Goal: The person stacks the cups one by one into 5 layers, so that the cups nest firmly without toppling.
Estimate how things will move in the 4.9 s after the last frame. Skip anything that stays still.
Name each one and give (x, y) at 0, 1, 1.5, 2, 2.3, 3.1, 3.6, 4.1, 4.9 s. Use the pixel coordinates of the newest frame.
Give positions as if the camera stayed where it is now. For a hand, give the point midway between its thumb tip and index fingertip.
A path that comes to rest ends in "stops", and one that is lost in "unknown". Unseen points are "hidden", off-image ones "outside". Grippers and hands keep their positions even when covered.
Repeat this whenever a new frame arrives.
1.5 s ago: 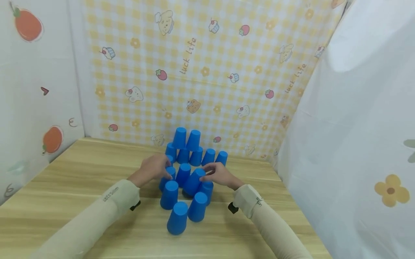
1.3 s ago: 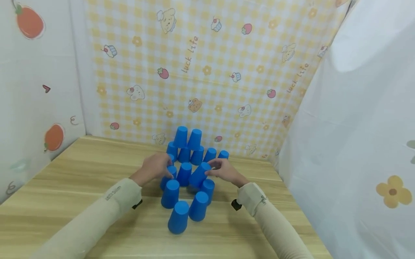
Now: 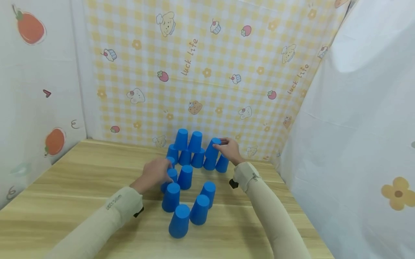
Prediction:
blue plastic cup: (207, 193) (207, 193) (207, 193) (207, 193) (207, 193) (207, 193) (208, 192) (214, 184) (226, 162)
right hand: (214, 142) (209, 138) (209, 138) (213, 147) (211, 162) (207, 186) (207, 188) (215, 176) (228, 156)

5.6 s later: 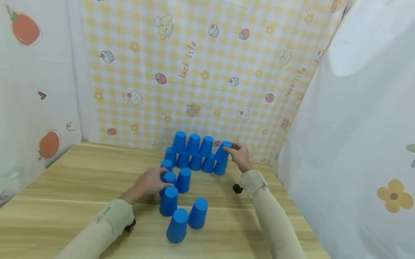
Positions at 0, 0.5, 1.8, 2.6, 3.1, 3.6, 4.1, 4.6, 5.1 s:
blue plastic cup: (168, 181) (168, 181) (168, 181) (169, 179) (172, 171) (179, 156) (187, 136) (188, 128) (187, 127)
left hand: (168, 180) (168, 181) (166, 180) (169, 176) (170, 165) (177, 150) (184, 128) (185, 121) (184, 121)
right hand: (224, 145) (222, 144) (222, 157) (208, 170) (206, 179) (199, 192) (195, 199) (195, 206) (195, 209)

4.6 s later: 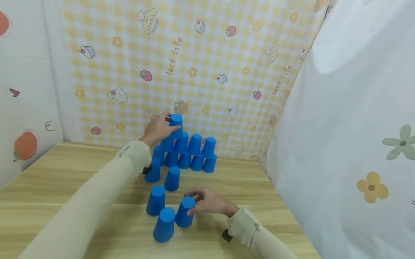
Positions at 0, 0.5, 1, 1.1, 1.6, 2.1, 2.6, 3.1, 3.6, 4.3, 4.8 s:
blue plastic cup: (185, 212) (186, 212) (186, 211) (186, 211) (186, 211) (189, 208) (186, 209) (185, 209) (185, 208) (184, 205) (185, 201)
left hand: (172, 120) (171, 119) (173, 120) (172, 122) (164, 131) (155, 155) (153, 170) stops
right hand: (183, 205) (183, 208) (183, 208) (183, 208) (184, 208) (187, 204) (184, 204) (182, 204) (182, 204) (182, 201) (183, 196)

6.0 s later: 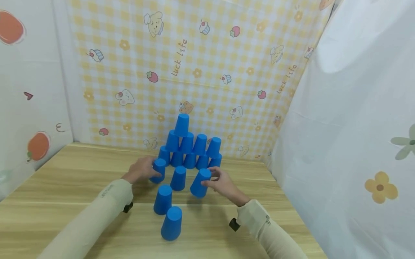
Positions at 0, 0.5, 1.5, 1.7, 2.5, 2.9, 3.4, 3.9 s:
blue plastic cup: (201, 183) (205, 176) (214, 147) (214, 143) (215, 133) (217, 132) (217, 129) (214, 130)
blue plastic cup: (158, 171) (161, 157) (190, 143) (195, 137) (203, 131) (204, 126) stops
left hand: (158, 172) (155, 155) (186, 140) (192, 133) (202, 127) (203, 121) (201, 120) (199, 122)
right hand: (201, 177) (206, 169) (215, 141) (215, 136) (216, 127) (218, 126) (217, 123) (214, 125)

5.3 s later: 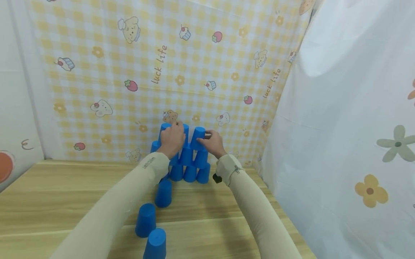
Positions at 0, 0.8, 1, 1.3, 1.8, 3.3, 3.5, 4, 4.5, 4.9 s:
blue plastic cup: (164, 194) (164, 194) (164, 194) (164, 194) (164, 194) (163, 194) (162, 195) (164, 196) (165, 196) (174, 180)
blue plastic cup: (146, 220) (146, 220) (146, 220) (146, 220) (146, 220) (145, 220) (147, 215) (149, 209) (149, 202) (150, 199)
left hand: (180, 129) (176, 140) (173, 148) (171, 163) (161, 182) (147, 218) (148, 213) (148, 206) (148, 198) (148, 197)
right hand: (199, 135) (201, 140) (197, 141) (189, 146) (176, 162) (160, 185) (160, 186) (161, 187) (163, 189) (171, 172)

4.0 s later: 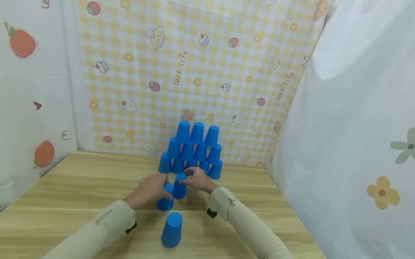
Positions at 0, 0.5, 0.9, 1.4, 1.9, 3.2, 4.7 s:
blue plastic cup: (180, 186) (181, 186) (189, 172) (202, 145) (208, 118) stops
blue plastic cup: (166, 197) (166, 191) (167, 189) (166, 189) (167, 189) (167, 190) (187, 126)
left hand: (166, 193) (166, 187) (166, 186) (166, 187) (167, 187) (167, 186) (186, 116)
right hand: (178, 178) (179, 180) (187, 165) (203, 134) (210, 108) (212, 110) (203, 145)

